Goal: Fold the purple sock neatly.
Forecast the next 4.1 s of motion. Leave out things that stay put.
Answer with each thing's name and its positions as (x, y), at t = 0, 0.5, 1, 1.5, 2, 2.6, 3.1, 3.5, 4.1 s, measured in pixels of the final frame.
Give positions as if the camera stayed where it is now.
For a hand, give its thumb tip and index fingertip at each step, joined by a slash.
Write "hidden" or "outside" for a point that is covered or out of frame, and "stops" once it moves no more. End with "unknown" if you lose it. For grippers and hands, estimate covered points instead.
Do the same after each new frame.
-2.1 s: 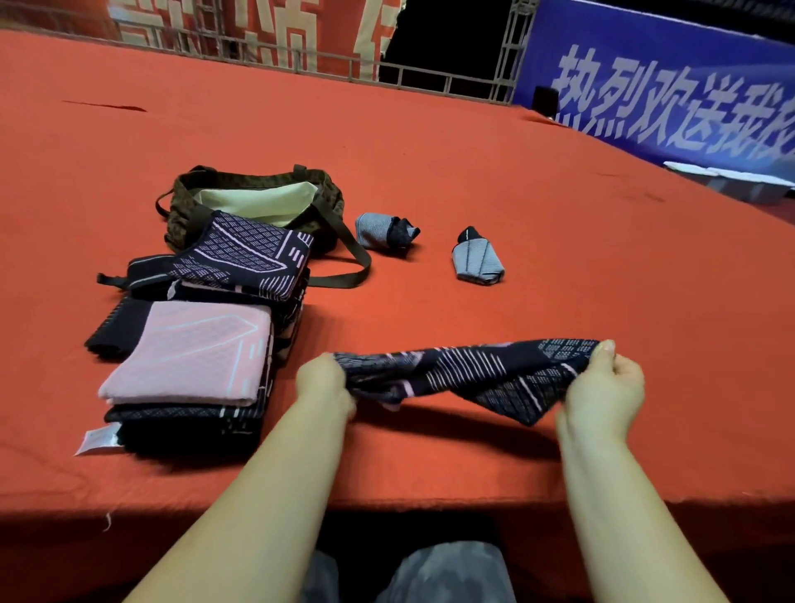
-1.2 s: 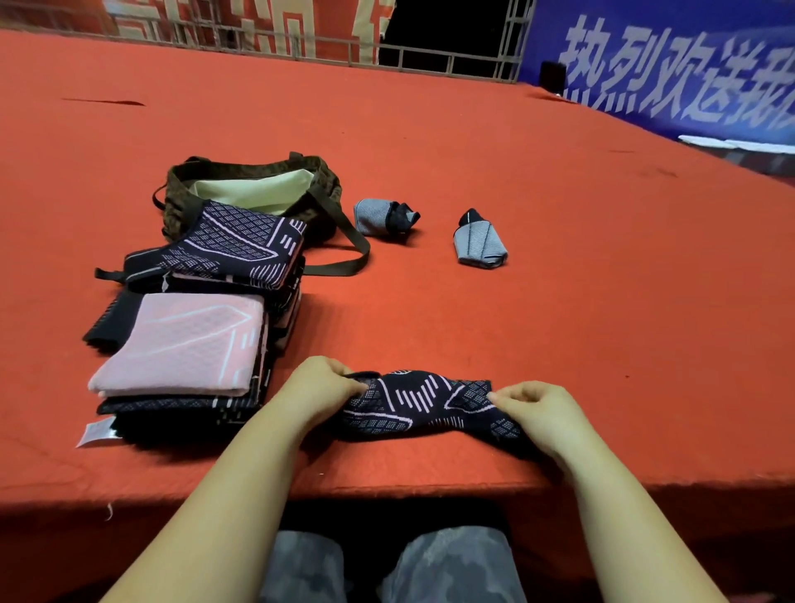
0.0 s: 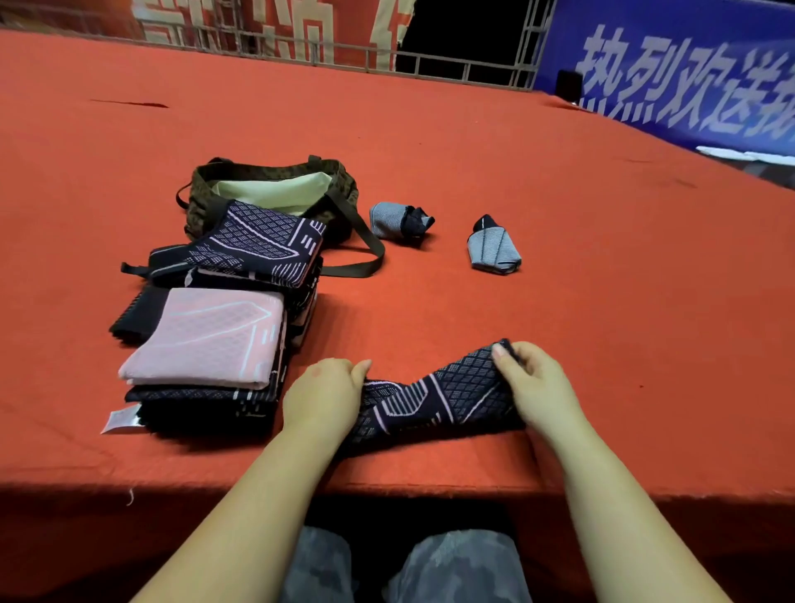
black and purple patterned sock: (432, 400) (448, 352) (434, 401) (444, 393) (434, 405) (461, 409) (463, 409) (491, 398) (501, 407)
left hand: (366, 352)/(351, 382) (349, 312)/(364, 330) (367, 366)/(332, 357) (434, 395)/(432, 354) (379, 362)/(358, 365) (371, 350)/(365, 351) (351, 353)/(370, 377) (385, 350)/(407, 338) (495, 413)/(483, 366)
right hand: (491, 348)/(491, 366) (570, 356)/(567, 344) (501, 399)/(532, 384) (439, 392)/(439, 356) (467, 396)/(497, 364) (374, 402)/(389, 357) (375, 382)/(384, 374) (406, 366)/(397, 352) (512, 403)/(521, 397)

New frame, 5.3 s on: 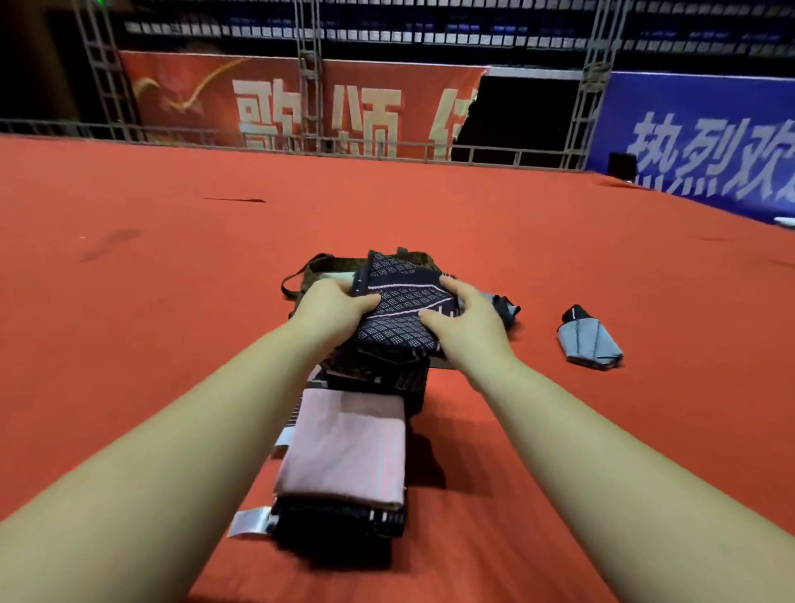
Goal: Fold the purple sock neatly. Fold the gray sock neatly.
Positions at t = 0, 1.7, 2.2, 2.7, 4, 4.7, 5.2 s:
black and purple patterned sock: (402, 305) (378, 334) stops
black and gray patterned sock: (507, 311) (507, 311) (493, 311) (497, 332) (557, 490) (560, 503) (562, 511)
left hand: (382, 297)/(379, 293) (510, 327)/(501, 321) (481, 309)/(480, 282) (492, 339)/(490, 340) (486, 484)/(497, 494) unknown
right hand: (419, 311)/(436, 278) (533, 341)/(536, 318) (500, 323)/(505, 292) (508, 348)/(503, 346) (609, 513)/(594, 506) unknown

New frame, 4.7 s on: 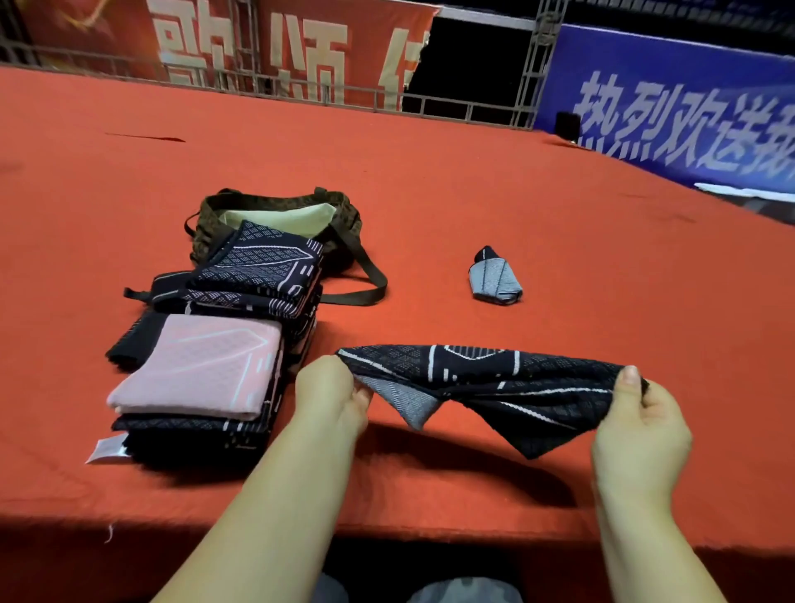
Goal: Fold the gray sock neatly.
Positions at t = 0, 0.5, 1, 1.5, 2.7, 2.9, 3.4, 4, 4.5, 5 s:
black and gray patterned sock: (431, 413) (437, 422) (430, 416) (461, 442) (463, 430) (461, 423) (456, 440) (467, 424) (458, 457) (450, 449)

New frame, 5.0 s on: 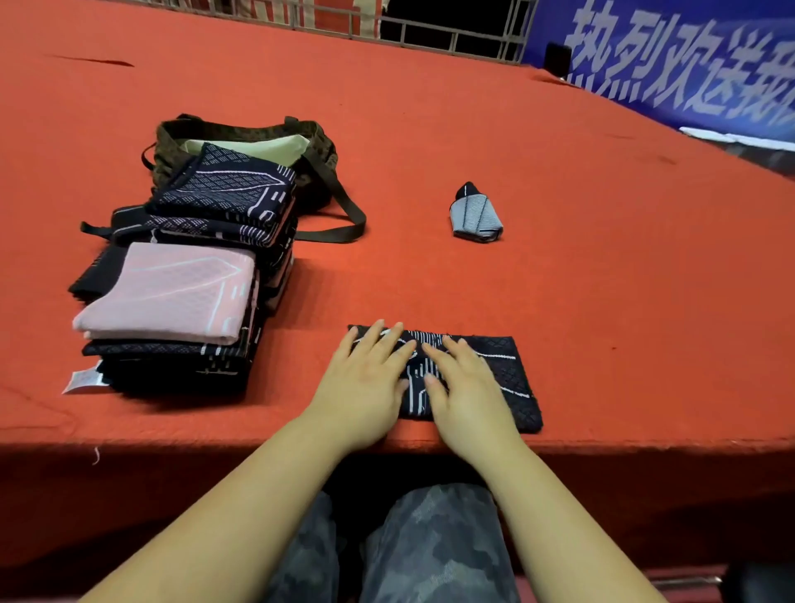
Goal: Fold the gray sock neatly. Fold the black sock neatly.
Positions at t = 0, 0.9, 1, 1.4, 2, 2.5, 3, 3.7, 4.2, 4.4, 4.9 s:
black and gray patterned sock: (429, 370) (446, 376) (451, 373) (449, 350) (466, 372) (400, 310) (155, 259) (157, 297) (168, 299) (177, 292) (177, 292)
left hand: (407, 373)/(409, 336) (344, 340)/(377, 339) (341, 336)/(377, 323) (437, 329)/(437, 296) (466, 378)/(455, 334) (391, 280)/(397, 297) (132, 230)/(120, 219) (151, 289)/(151, 249) (161, 296)/(154, 252) (221, 248)/(216, 222) (454, 277)/(444, 263)
right hand: (427, 370)/(426, 336) (347, 332)/(346, 325) (346, 332)/(363, 314) (446, 346)/(450, 303) (478, 380)/(479, 384) (437, 286)/(432, 285) (215, 258)/(238, 215) (175, 303)/(208, 278) (181, 312)/(202, 264) (265, 285)/(283, 266) (469, 278)/(472, 267)

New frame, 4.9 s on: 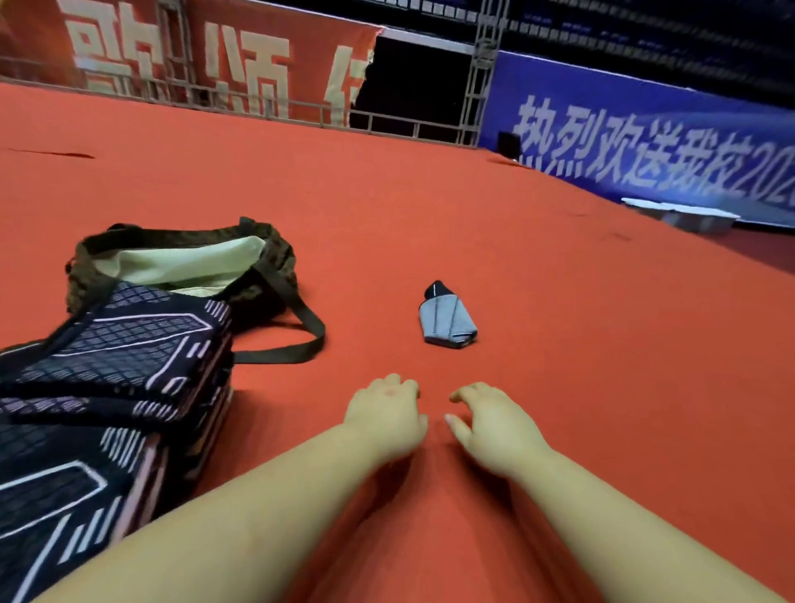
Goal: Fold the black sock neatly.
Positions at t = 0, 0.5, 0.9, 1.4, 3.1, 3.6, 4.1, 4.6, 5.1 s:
black sock with white lines: (446, 316) (439, 316) (432, 343) (386, 490) (389, 541) (442, 495) (391, 533) outside outside
left hand: (427, 414)/(415, 390) (438, 338)/(440, 319) (417, 365)/(424, 360) (347, 534)/(378, 505) (295, 507)/(315, 516) (264, 478)/(277, 475) (250, 448)/(271, 467) (287, 509)/(274, 591) (282, 522)/(281, 564)
right hand: (445, 413)/(448, 394) (450, 340)/(451, 317) (443, 368)/(438, 354) (388, 545)/(391, 496) (442, 477)/(422, 505) unknown

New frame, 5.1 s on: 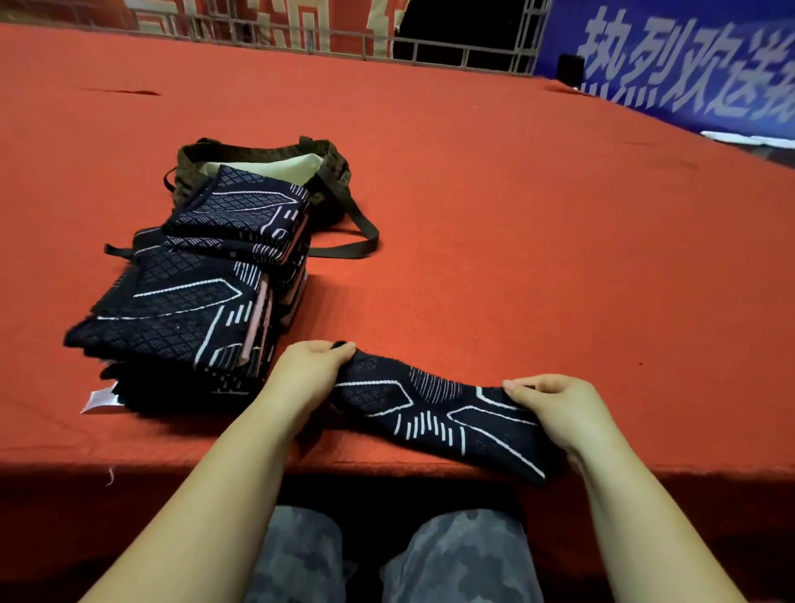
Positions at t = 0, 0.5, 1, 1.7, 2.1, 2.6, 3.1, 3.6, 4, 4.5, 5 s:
black sock with white lines: (435, 410) (430, 388) (411, 396) (414, 383) (468, 390) (420, 385) (433, 390) (410, 381) (396, 399) stops
left hand: (357, 342)/(358, 367) (365, 345)/(344, 373) (384, 349)/(380, 347) (338, 339)/(345, 331) (394, 360)/(405, 338) (344, 381)/(307, 337) (363, 378)/(363, 364) (303, 415)/(315, 420) (289, 438)/(299, 438) (287, 482)/(303, 482) (305, 452)/(325, 413)
right hand: (498, 387)/(501, 390) (501, 378)/(508, 396) (403, 342)/(405, 322) (420, 339)/(419, 348) (401, 375)/(403, 341) (430, 383)/(441, 344) (370, 342)/(353, 367) (342, 408)/(348, 379) (374, 442)/(358, 422) (386, 461)/(361, 435) (321, 413)/(315, 384)

